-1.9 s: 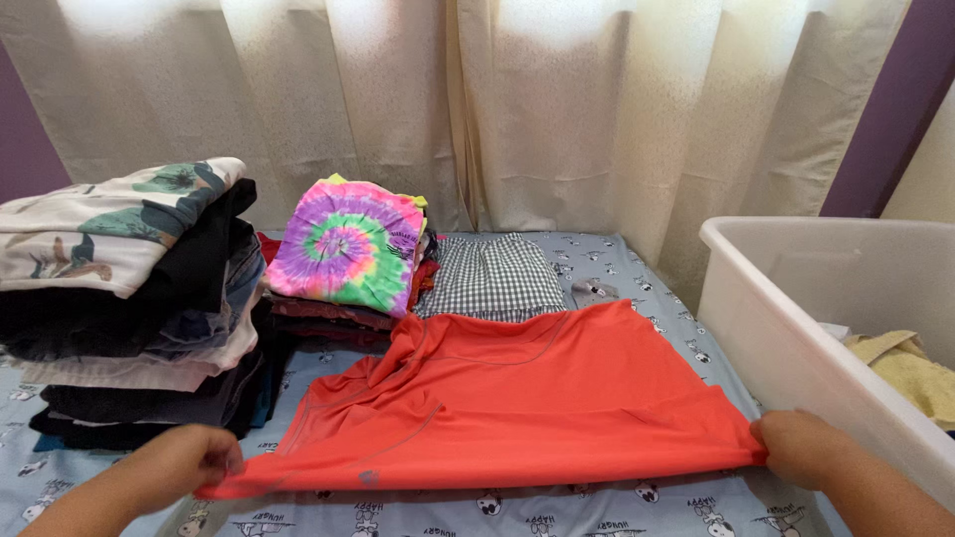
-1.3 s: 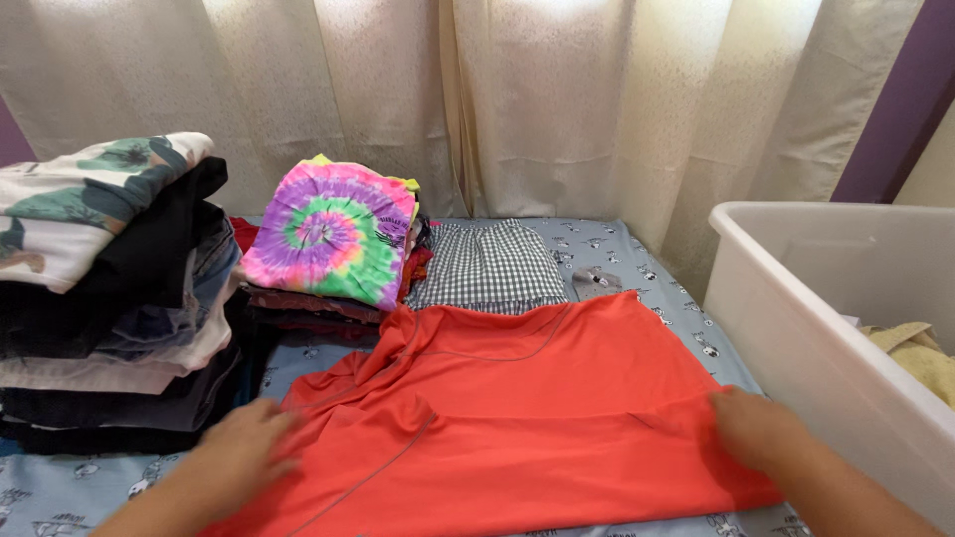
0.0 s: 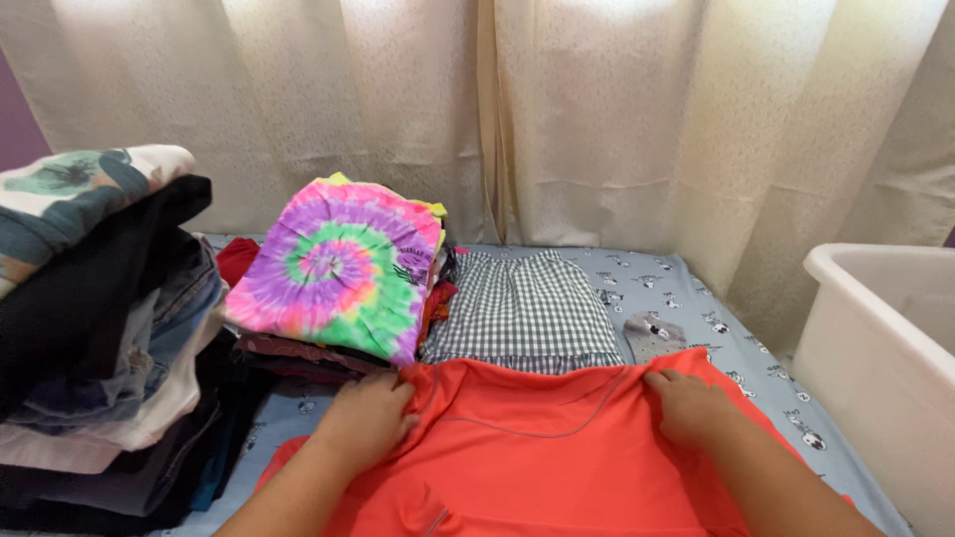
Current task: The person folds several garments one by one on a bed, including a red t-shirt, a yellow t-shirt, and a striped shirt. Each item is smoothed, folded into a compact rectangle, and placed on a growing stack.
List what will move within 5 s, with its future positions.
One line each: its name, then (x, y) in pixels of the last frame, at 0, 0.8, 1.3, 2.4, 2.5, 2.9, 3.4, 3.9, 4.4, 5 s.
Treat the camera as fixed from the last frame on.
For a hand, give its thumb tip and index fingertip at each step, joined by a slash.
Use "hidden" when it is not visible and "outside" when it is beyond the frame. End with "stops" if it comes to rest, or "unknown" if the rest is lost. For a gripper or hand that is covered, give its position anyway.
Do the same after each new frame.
red t-shirt: (530, 455) (537, 456) (523, 449) outside (535, 533) (535, 528) (520, 506) (536, 509) (537, 536) outside
left hand: (413, 419)/(408, 384) (435, 395)/(432, 386) (351, 368)/(370, 359) outside (285, 525)/(299, 489) (319, 476)/(307, 464) (262, 413)/(245, 417) (347, 523)/(370, 454) outside/(358, 463) outside/(343, 497)
right hand: (670, 421)/(649, 376) (654, 411)/(609, 341) (698, 387)/(684, 385) (827, 533)/(804, 506) (810, 511)/(788, 485) (737, 478)/(734, 460) (788, 446)/(779, 437) (713, 479)/(721, 439) (741, 491)/(776, 451) outside

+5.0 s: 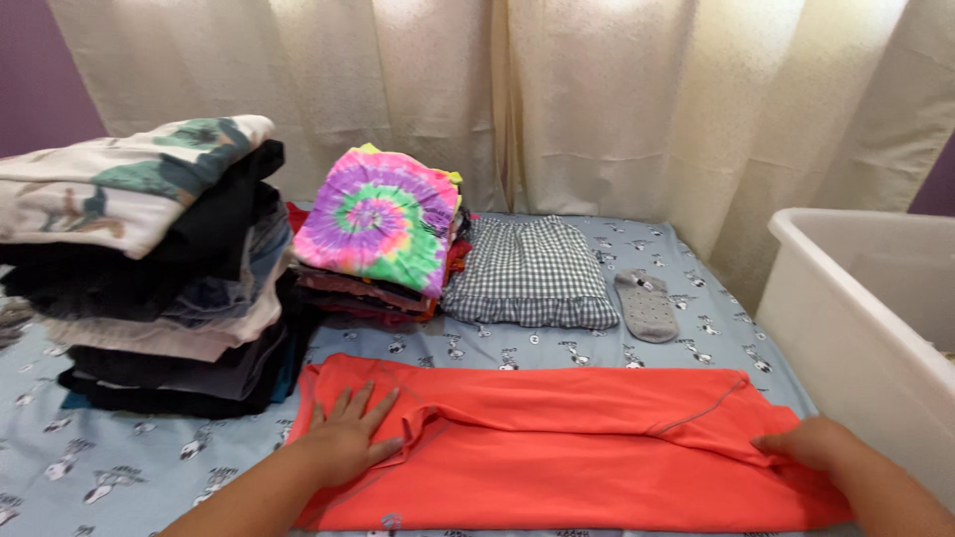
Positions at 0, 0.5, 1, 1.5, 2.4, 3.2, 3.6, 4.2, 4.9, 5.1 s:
red t-shirt: (545, 447) (506, 441) (428, 428) (393, 443) (381, 433) (476, 417) (544, 368) (583, 377) (563, 390) (560, 393)
left hand: (397, 448)/(392, 391) (409, 418)/(418, 393) (334, 414)/(345, 404) (279, 444)/(270, 398) (486, 443)/(482, 390) (528, 314)/(502, 291) (519, 251)/(482, 229) (474, 298)/(474, 276) (457, 471)/(474, 459) (466, 461)/(462, 444)
right hand: (751, 440)/(784, 451) (642, 343)/(635, 346) (341, 441)/(351, 398) (469, 423)/(479, 384) (496, 461)/(535, 396) (575, 402)/(567, 400) (687, 311)/(685, 317) (728, 302)/(732, 309) (689, 479)/(669, 474) (672, 480)/(673, 480)

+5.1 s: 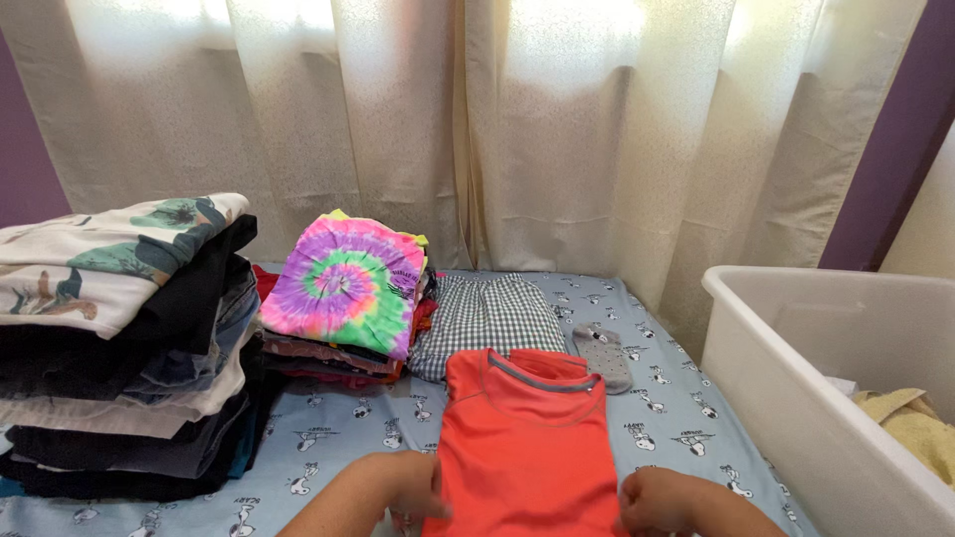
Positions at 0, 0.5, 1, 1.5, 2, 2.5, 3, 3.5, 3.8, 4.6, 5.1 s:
red t-shirt: (527, 447) (527, 445) (525, 444) (533, 444) (525, 435) (528, 439) (517, 455) (533, 482) (529, 480) (524, 461) (514, 380)
left hand: (437, 523)/(433, 506) (469, 502)/(449, 468) (464, 461)/(425, 420) (484, 409)/(454, 389) (442, 374)/(440, 376) (510, 447)/(492, 403) outside/(524, 469) outside/(460, 477) outside/(434, 503) (448, 498)/(462, 505) (392, 212)/(415, 238)
right hand: (633, 529)/(635, 529) (617, 499)/(633, 487) (593, 483)/(613, 463) (581, 420)/(590, 393) (594, 402)/(588, 378) (557, 423)/(567, 387) (546, 505)/(561, 451) outside/(626, 496) outside/(611, 532) (612, 493)/(601, 494) (631, 271)/(615, 279)

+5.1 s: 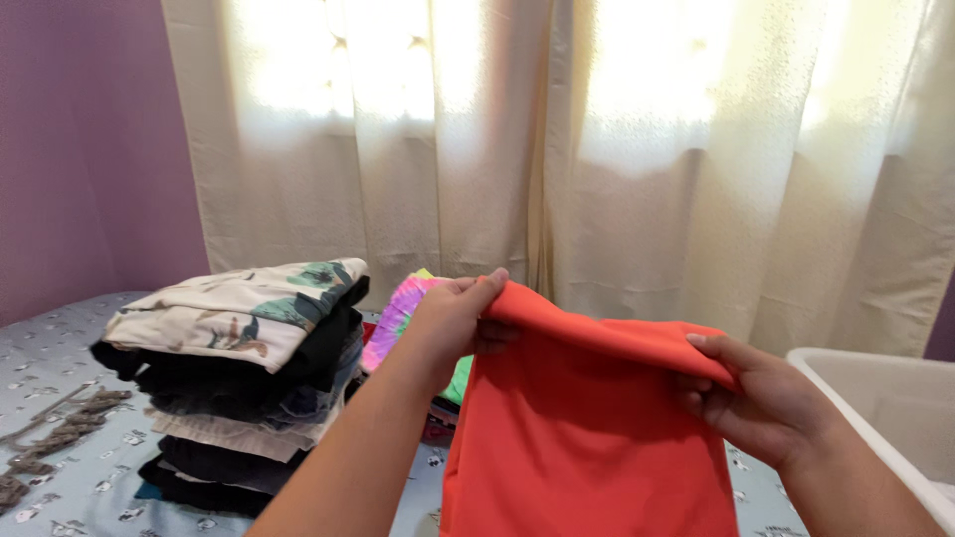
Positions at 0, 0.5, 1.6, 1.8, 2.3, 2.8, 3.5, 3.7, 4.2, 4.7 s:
red t-shirt: (589, 425) (537, 366) (501, 356) (501, 357) (462, 282) (453, 337) (449, 323) (448, 318) (448, 342) (418, 351)
left hand: (498, 276)/(511, 297) (458, 282)/(471, 299) (430, 257)/(437, 284) (448, 254)/(447, 278) (392, 275)/(386, 266) (430, 346)/(436, 328) (413, 361)/(412, 356) (410, 349)/(409, 349) (414, 383)/(408, 376) (603, 366)/(604, 361)
right hand: (698, 337)/(683, 343) (641, 334)/(624, 346) (600, 313)/(594, 330) (567, 289)/(554, 301) (504, 333)/(506, 336) (489, 399)/(492, 398) (491, 373)/(502, 352) (496, 359)/(491, 349) (496, 403)/(487, 395) (647, 363)/(640, 365)

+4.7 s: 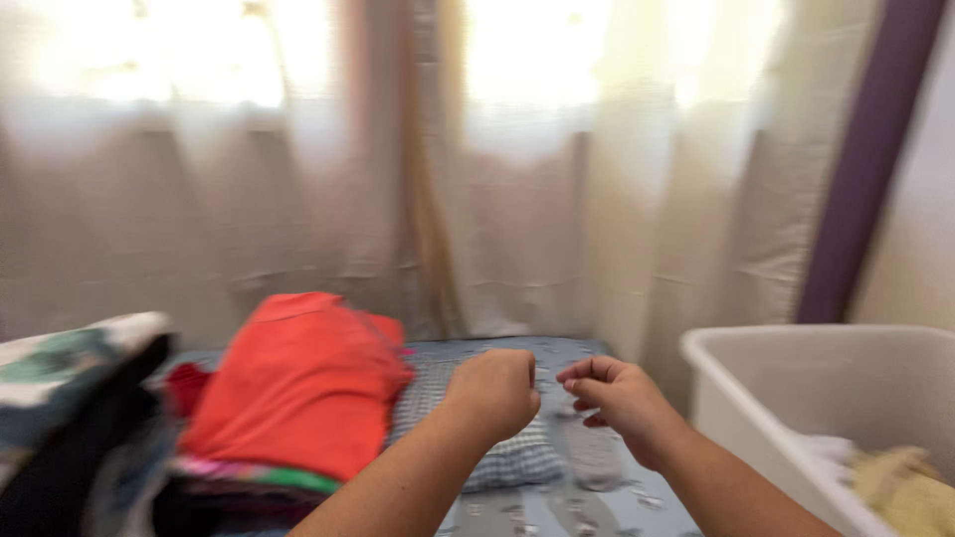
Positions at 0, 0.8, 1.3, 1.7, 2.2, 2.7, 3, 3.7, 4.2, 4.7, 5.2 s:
cream ribbed garment: hidden (811, 511) (811, 511) (811, 511) (811, 511) (811, 511) (818, 493) (904, 439) outside outside outside
left hand: (521, 395)/(522, 387) (859, 436)/(851, 425) (872, 452)/(854, 433) (861, 463)/(834, 442) (852, 480)/(802, 464) (871, 468)/(806, 438) (877, 459)/(812, 442) (871, 423)/(823, 408) (868, 417)/(826, 406) (867, 425)/(825, 420) (879, 434)/(832, 432)
right hand: (571, 381)/(563, 382) (914, 427)/(898, 423) (896, 424)/(885, 425) (851, 461)/(835, 469) (810, 483)/(802, 481) (814, 496)/(812, 507) (772, 526)/(740, 536) (921, 417)/(893, 413) outside (812, 499)/(804, 486) outside

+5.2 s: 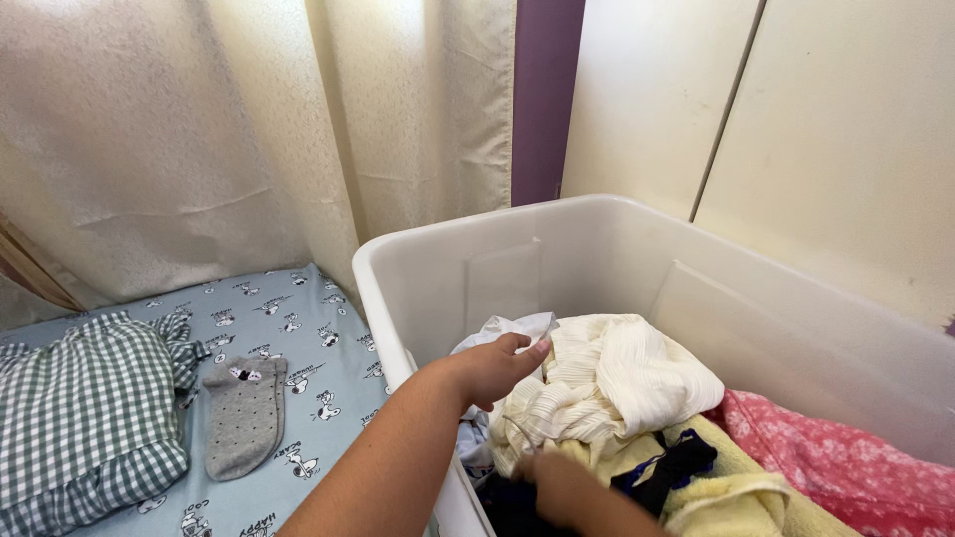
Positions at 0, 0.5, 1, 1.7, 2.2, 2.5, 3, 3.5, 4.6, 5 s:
black bra with blue trim: (642, 480) (654, 363) (522, 442) hidden hidden hidden hidden hidden hidden hidden
left hand: (550, 343)/(527, 339) (541, 332)/(518, 327) (559, 352)/(542, 312) (258, 279)/(293, 242) outside outside unknown
right hand: (534, 496)/(519, 477) (681, 297)/(689, 271) (540, 302)/(546, 271) (285, 273)/(330, 201) outside outside unknown

